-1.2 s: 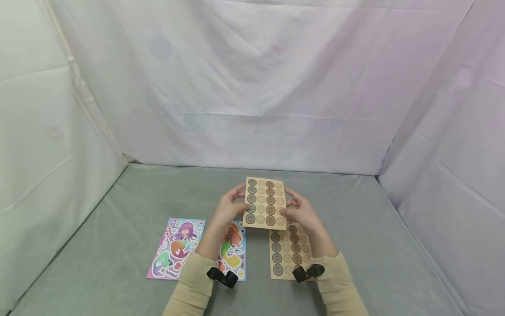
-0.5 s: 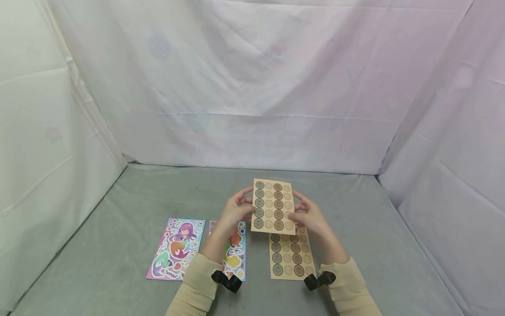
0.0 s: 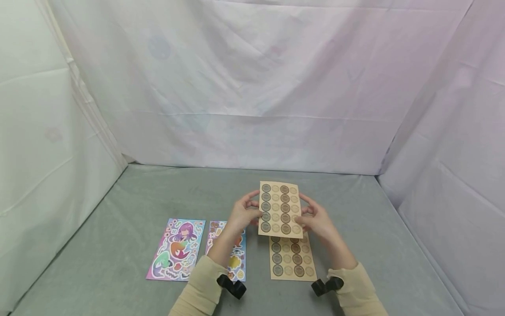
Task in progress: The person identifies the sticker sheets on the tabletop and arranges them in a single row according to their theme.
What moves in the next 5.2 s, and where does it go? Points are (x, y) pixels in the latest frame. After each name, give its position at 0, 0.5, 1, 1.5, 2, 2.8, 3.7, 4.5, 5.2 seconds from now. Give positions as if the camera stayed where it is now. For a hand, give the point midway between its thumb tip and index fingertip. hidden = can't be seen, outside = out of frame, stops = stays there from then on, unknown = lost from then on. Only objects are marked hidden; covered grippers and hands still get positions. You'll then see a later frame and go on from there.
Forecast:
brown sheet of round stickers: (280, 209) (287, 213) (293, 217) (300, 223) (308, 227) (321, 234) (330, 243) (334, 248) (335, 251)
left hand: (262, 203) (268, 207) (274, 210) (281, 216) (290, 218) (302, 226) (311, 237) (314, 243) (315, 247)
right hand: (298, 207) (306, 210) (312, 215) (319, 220) (327, 225) (340, 234) (350, 241) (353, 244) (353, 247)

